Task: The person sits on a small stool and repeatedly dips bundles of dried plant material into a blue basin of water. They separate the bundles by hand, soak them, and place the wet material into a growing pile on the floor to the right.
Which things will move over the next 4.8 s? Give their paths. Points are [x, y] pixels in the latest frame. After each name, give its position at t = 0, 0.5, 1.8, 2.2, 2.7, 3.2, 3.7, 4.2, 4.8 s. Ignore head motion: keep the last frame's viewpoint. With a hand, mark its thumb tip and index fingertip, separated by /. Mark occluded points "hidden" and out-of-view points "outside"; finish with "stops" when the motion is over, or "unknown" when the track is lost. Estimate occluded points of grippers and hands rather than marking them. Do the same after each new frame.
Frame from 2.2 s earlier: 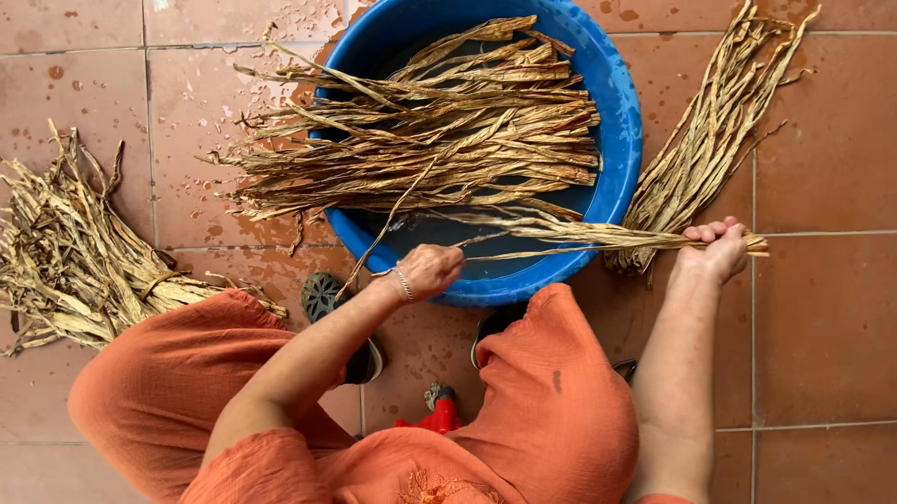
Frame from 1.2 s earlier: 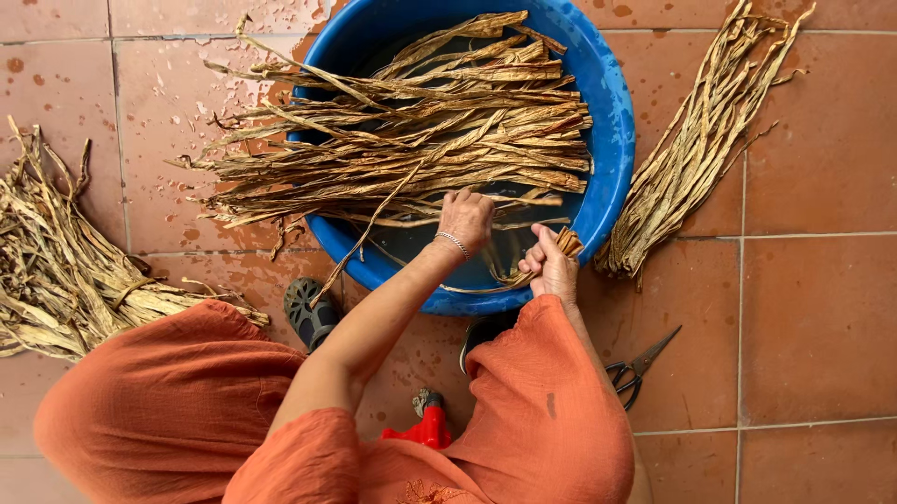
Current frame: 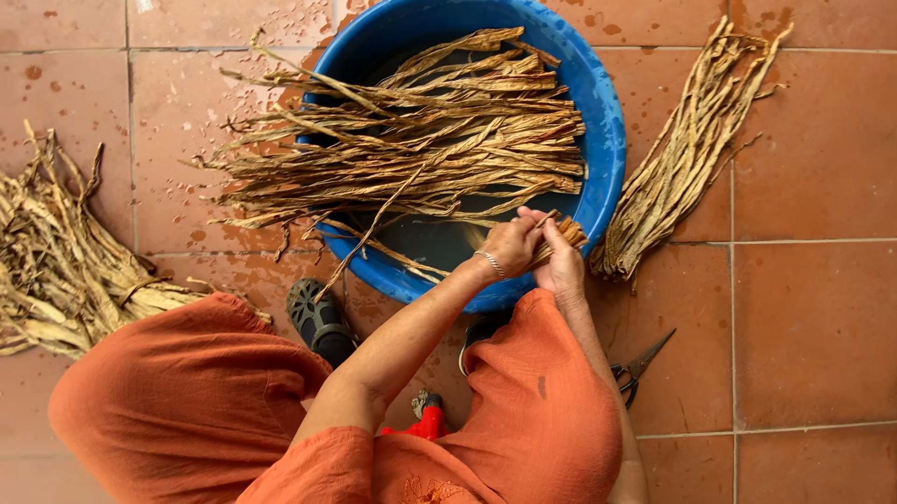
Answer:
bundle of dried plant stalks: [533, 253] [543, 244] [567, 239] [530, 263] [528, 252] [529, 239] [566, 231] [585, 236] [524, 246]
left hand: [540, 230]/[542, 223] [539, 251]/[530, 252] [404, 247]/[402, 237] [504, 230]/[518, 214] [508, 226]/[506, 226] [547, 223]/[543, 220] [498, 261]/[492, 258] [405, 254]/[411, 250] [492, 225]/[491, 220]
right hand: [551, 220]/[533, 216] [594, 204]/[581, 207] [645, 209]/[629, 208] [555, 231]/[547, 231] [553, 214]/[543, 209] [566, 202]/[550, 204] [657, 201]/[643, 204] [687, 198]/[664, 208] [542, 217]/[542, 216]

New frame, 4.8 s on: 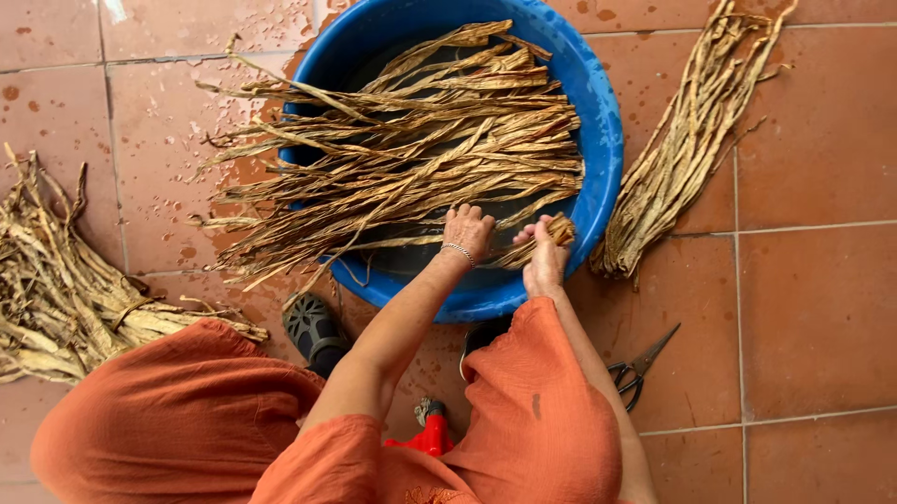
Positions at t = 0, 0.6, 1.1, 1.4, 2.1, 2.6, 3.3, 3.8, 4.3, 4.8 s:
bundle of dried plant stalks: [521, 253] [511, 250] [522, 252] [512, 249] [533, 244] [585, 230] [513, 257] [511, 267] [519, 260] [555, 251]
left hand: [487, 232]/[487, 226] [468, 263]/[468, 258] [481, 254]/[481, 236] [516, 226]/[513, 224] [515, 261]/[508, 260] [428, 267]/[417, 266] [470, 231]/[473, 229] [495, 240]/[504, 231] [529, 227]/[524, 228] [503, 265]/[488, 270]
right hand: [539, 222]/[540, 221] [552, 212]/[545, 203] [548, 216]/[549, 220] [523, 220]/[520, 214] [601, 202]/[588, 207] [687, 199]/[683, 207] [542, 214]/[535, 220] [538, 216]/[532, 217] [535, 221]/[533, 221] [625, 203]/[615, 212]

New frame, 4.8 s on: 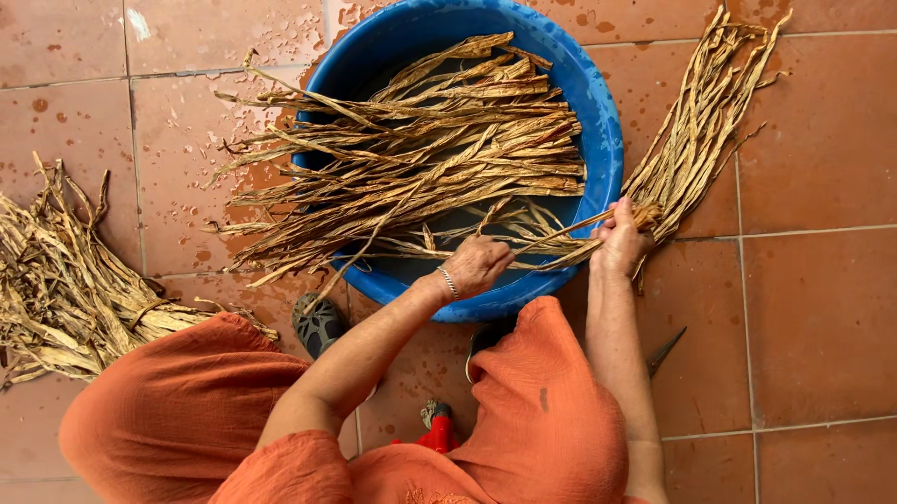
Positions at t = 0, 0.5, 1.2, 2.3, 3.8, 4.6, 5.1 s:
bundle of dried plant stalks: [561, 246] [565, 243] [526, 256] [551, 244] [568, 244] [543, 264] [542, 257]
left hand: [511, 259]/[496, 265] [419, 271]/[422, 271] [485, 207]/[482, 205] [533, 245]/[524, 254] [416, 176]/[423, 136] [512, 201]/[509, 204] [549, 228]/[560, 218]
right hand: [627, 200]/[617, 209] [657, 206]/[640, 213] [543, 207]/[539, 211] [585, 192]/[587, 194] [663, 195]/[638, 205] [577, 218]/[568, 216] [567, 209]/[562, 211]

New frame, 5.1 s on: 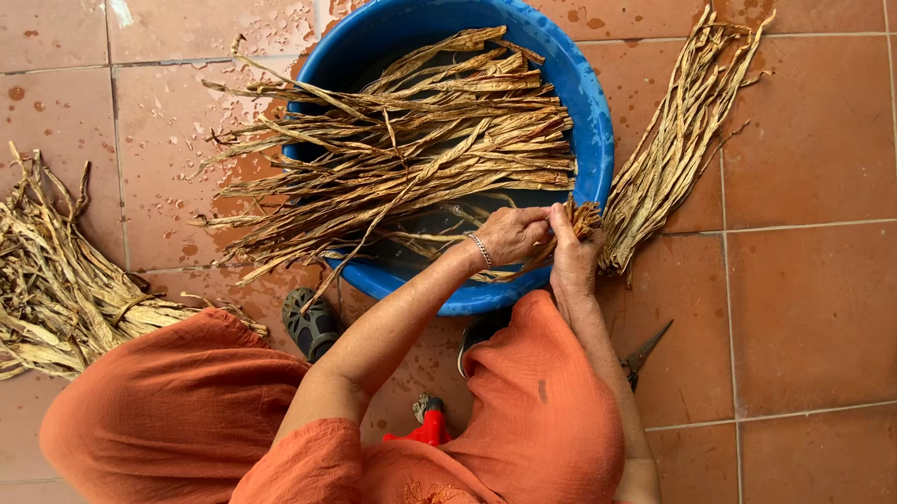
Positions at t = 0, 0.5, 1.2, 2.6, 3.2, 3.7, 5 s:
bundle of dried plant stalks: [535, 255] [554, 241] [565, 240] [508, 263] [509, 260] [511, 255] [583, 226]
left hand: [543, 226]/[553, 216] [496, 260]/[489, 263] [392, 254]/[390, 254] [420, 239]/[421, 232] [468, 178]/[466, 173] [517, 221]/[521, 225] [457, 258]/[443, 263]
right hand: [561, 207]/[556, 209] [636, 195]/[623, 201] [698, 215]/[679, 226] [534, 216]/[526, 222] [525, 218]/[518, 220] [527, 213]/[520, 209] [694, 205]/[679, 202]

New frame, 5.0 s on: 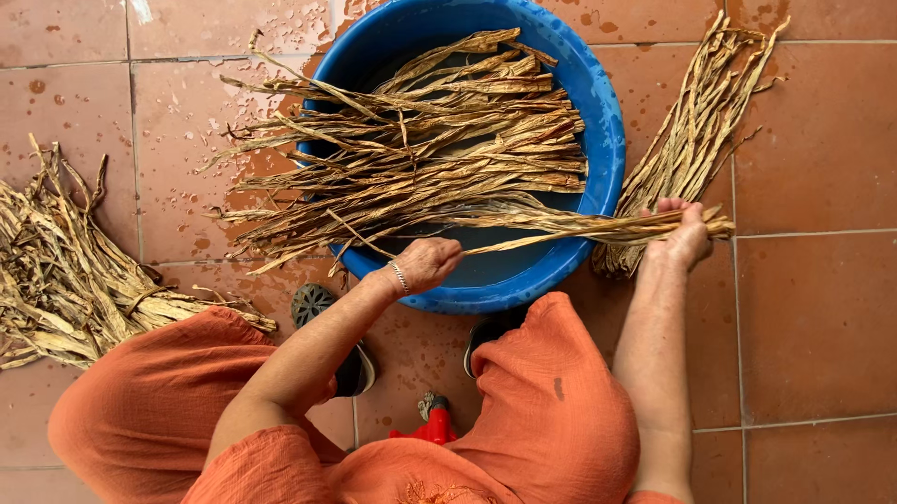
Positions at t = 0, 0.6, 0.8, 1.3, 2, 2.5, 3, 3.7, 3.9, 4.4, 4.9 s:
bundle of dried plant stalks: [589, 227] [589, 228] [565, 225] [544, 228] [617, 217] [556, 220] [637, 178] [719, 195] [742, 221] [896, 120] [707, 137]
left hand: [462, 256]/[449, 261] [434, 249]/[430, 250] [448, 260]/[444, 249] [526, 275]/[531, 199] [443, 249]/[443, 242] [429, 251]/[419, 222] [437, 241]/[434, 215] [507, 234]/[506, 214] [522, 211]/[525, 201] [729, 48]/[767, 24] [498, 231]/[507, 209]
right hand: [699, 207]/[684, 205] [720, 198]/[697, 211] [636, 193]/[628, 202] [562, 193]/[558, 197] [809, 178]/[771, 187] [611, 177]/[603, 181] [732, 148]/[731, 148] [852, 159]/[828, 168] [876, 206]/[869, 206] [878, 204]/[890, 202] [651, 216]/[664, 210]

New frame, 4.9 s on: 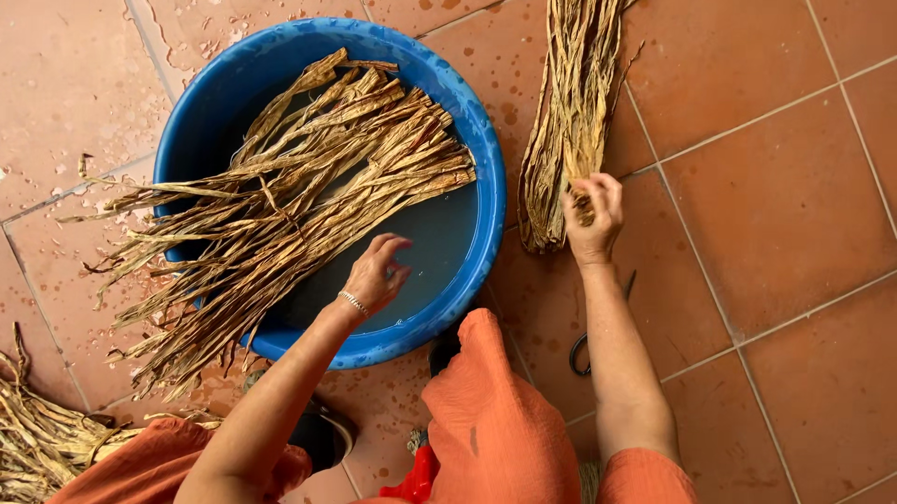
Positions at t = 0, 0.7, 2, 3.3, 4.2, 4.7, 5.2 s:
thin dried plant stalk: hidden hidden hidden [458, 253] [450, 280] [428, 280] [464, 250]
flat dried plant stalk: hidden hidden hidden [365, 292] [373, 286] [376, 272] [395, 272]
left hand: [408, 268]/[409, 244] [355, 281]/[359, 263] [419, 250]/[423, 226] [451, 258]/[448, 266] [457, 244]/[451, 232] [450, 206]/[455, 210] [442, 243]/[445, 255]
right hand: [566, 196]/[575, 188] [568, 222]/[571, 211] [453, 238]/[450, 239] [555, 163]/[539, 169] [508, 178]/[508, 188] [452, 193]/[443, 195] [533, 171]/[519, 176]

